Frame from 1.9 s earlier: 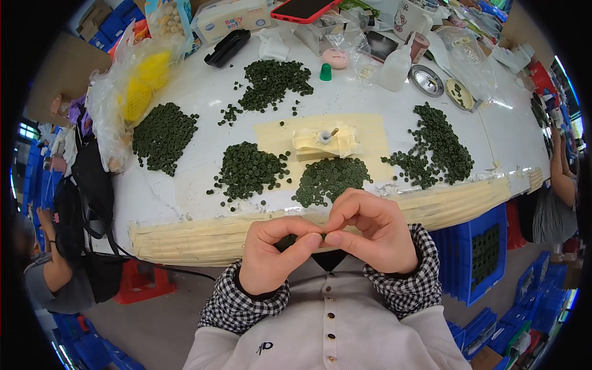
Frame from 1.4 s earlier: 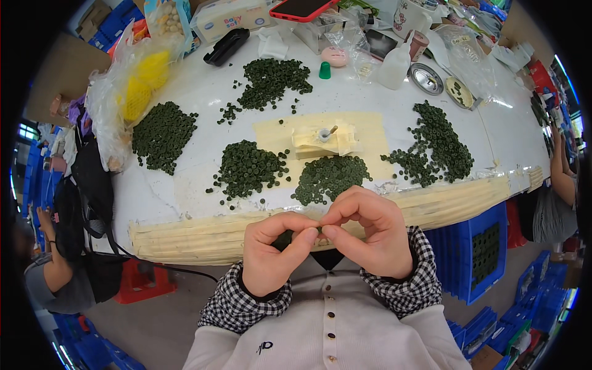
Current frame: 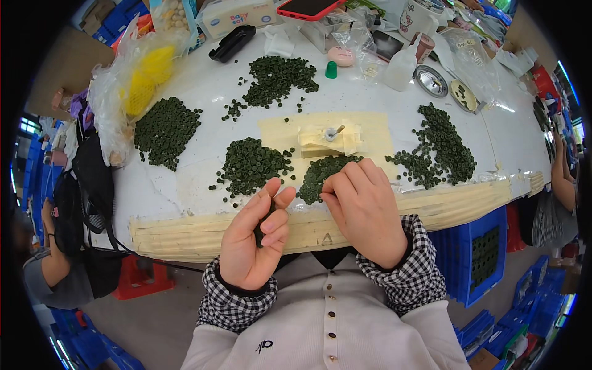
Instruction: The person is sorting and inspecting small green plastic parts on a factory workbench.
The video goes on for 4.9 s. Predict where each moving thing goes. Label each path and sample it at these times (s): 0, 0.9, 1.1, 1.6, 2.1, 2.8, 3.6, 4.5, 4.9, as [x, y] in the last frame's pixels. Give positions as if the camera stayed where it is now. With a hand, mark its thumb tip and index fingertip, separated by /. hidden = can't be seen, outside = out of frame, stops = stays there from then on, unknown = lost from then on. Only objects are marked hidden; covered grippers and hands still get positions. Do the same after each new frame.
handful of small green plastic parts: [261, 231] hidden hidden [280, 215] [281, 215] [300, 213] [294, 214] [291, 210] [290, 209]
small green plastic cap: hidden hidden hidden hidden hidden [335, 210] [329, 202] [324, 198] [324, 197]
left hand: [260, 199]/[274, 182] [278, 203]/[295, 204] [277, 206]/[295, 209] [293, 217]/[300, 200] [293, 215]/[299, 200] [327, 210]/[333, 208] [320, 205]/[324, 206] stops
right hand: [333, 196]/[338, 190] [351, 194]/[351, 187] [349, 196]/[347, 186] [355, 189]/[355, 182] [357, 190]/[353, 175] [346, 208]/[344, 200] [342, 206]/[342, 199] [342, 212]/[339, 194] [343, 214]/[339, 193]

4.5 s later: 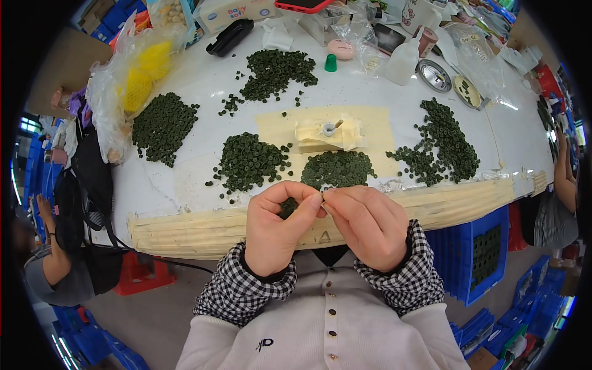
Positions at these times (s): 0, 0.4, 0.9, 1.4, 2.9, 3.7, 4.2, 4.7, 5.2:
left hand: [316, 200]/[320, 201] [315, 200]/[319, 201] [315, 197]/[319, 199] [314, 197]/[318, 198] [317, 190]/[321, 189] [317, 201]/[322, 203] [295, 175]/[306, 175] [288, 172]/[303, 174] [288, 173]/[298, 174]
right hand: [340, 210]/[338, 191] [342, 212]/[337, 190] [336, 205]/[334, 185] [341, 204]/[336, 184] [340, 193]/[341, 192] [341, 210]/[340, 201] [340, 224]/[341, 217] [309, 244]/[301, 233] [288, 229]/[280, 219]

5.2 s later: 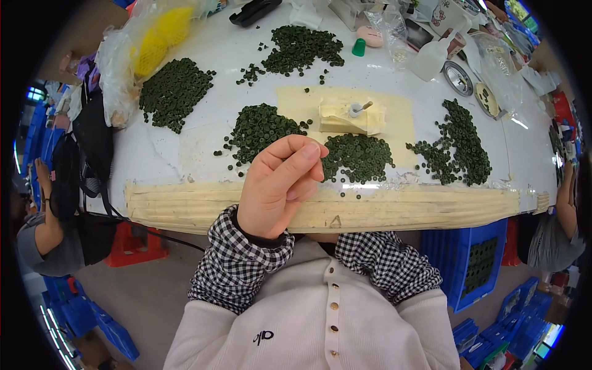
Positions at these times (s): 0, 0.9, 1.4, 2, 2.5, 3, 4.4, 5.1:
handful of small green plastic parts: hidden [297, 163] [296, 164] [298, 169] [297, 170] [294, 169] [290, 173] [297, 183]
small green plastic cap: hidden hidden [328, 160] [332, 165] [332, 166] [329, 163] [334, 168] [343, 179]
left hand: [307, 149]/[318, 152] [315, 161]/[332, 147] [317, 165]/[329, 149] [323, 173]/[331, 157] [325, 174]/[332, 158] [322, 171]/[329, 156] [329, 177]/[325, 166] [335, 187]/[338, 179]
right hand: [291, 212]/[284, 201] [359, 182]/[351, 171] [355, 187]/[345, 164] [361, 179]/[356, 161] [357, 179]/[356, 163] [356, 172]/[356, 161] [348, 181]/[346, 164] [351, 183]/[354, 173]

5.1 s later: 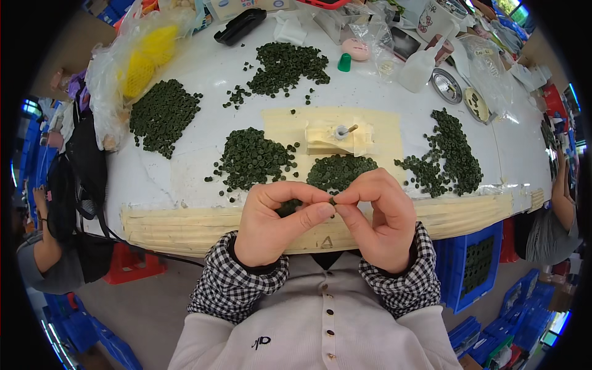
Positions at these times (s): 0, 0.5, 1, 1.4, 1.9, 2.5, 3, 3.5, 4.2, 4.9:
handful of small green plastic parts: [288, 207] [285, 208] [282, 208] [286, 207] [287, 212] [253, 200] [244, 218] [271, 236] [309, 261] [308, 221]
left hand: [325, 210]/[327, 201] [321, 202]/[325, 195] [319, 203]/[320, 201] [320, 203]/[323, 200] [319, 208]/[323, 201] [253, 167]/[266, 173] [247, 180]/[262, 167] [313, 201]/[336, 211] [339, 240]/[353, 257] [331, 224]/[348, 227]
right hand: [339, 206]/[342, 197] [340, 201]/[341, 194] [335, 204]/[339, 196] [337, 205]/[339, 196] [339, 208]/[340, 199] [363, 202]/[364, 195] [355, 216]/[361, 208] [374, 225]/[370, 209] [365, 219]/[370, 213] [365, 215]/[373, 207]

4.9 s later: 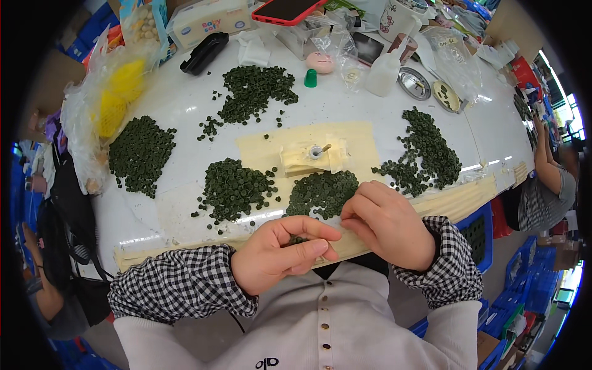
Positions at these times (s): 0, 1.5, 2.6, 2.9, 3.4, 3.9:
handful of small green plastic parts: [296, 241] [279, 219] stops
left hand: [319, 241]/[335, 241] [299, 212]/[320, 204] [304, 219]/[313, 202] [306, 220]/[313, 209] [305, 219]/[314, 209] [301, 214]/[310, 204]
right hand: [350, 226]/[357, 217] [343, 208]/[351, 202] [333, 215]/[330, 204] [328, 216]/[328, 205] [326, 218]/[329, 209] [324, 220]/[325, 209]

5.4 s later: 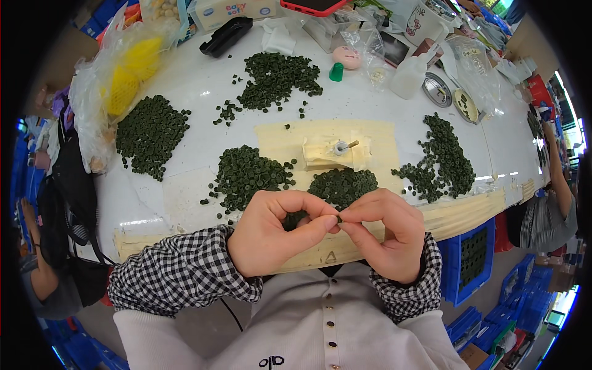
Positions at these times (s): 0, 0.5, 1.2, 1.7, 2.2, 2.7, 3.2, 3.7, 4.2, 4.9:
handful of small green plastic parts: [293, 220] [291, 224] [241, 219] [278, 233] [312, 245] [305, 240] [304, 235] [314, 260] [316, 267] [286, 218]
left hand: [327, 222]/[332, 222] [328, 230]/[332, 223] [244, 187]/[257, 190] [295, 229]/[318, 234] [346, 256]/[354, 250] [340, 248]/[351, 237] [335, 242]/[346, 236] [342, 284]/[354, 281] [343, 292]/[353, 292] [314, 220]/[329, 217]
right hand: [349, 223]/[351, 214] [346, 226]/[346, 217] [345, 222]/[351, 216] [351, 215]/[357, 208] [357, 208]/[358, 202] [356, 211]/[357, 200] [358, 209]/[359, 200] [327, 214]/[315, 189] [301, 190]/[289, 174] [350, 218]/[344, 206]

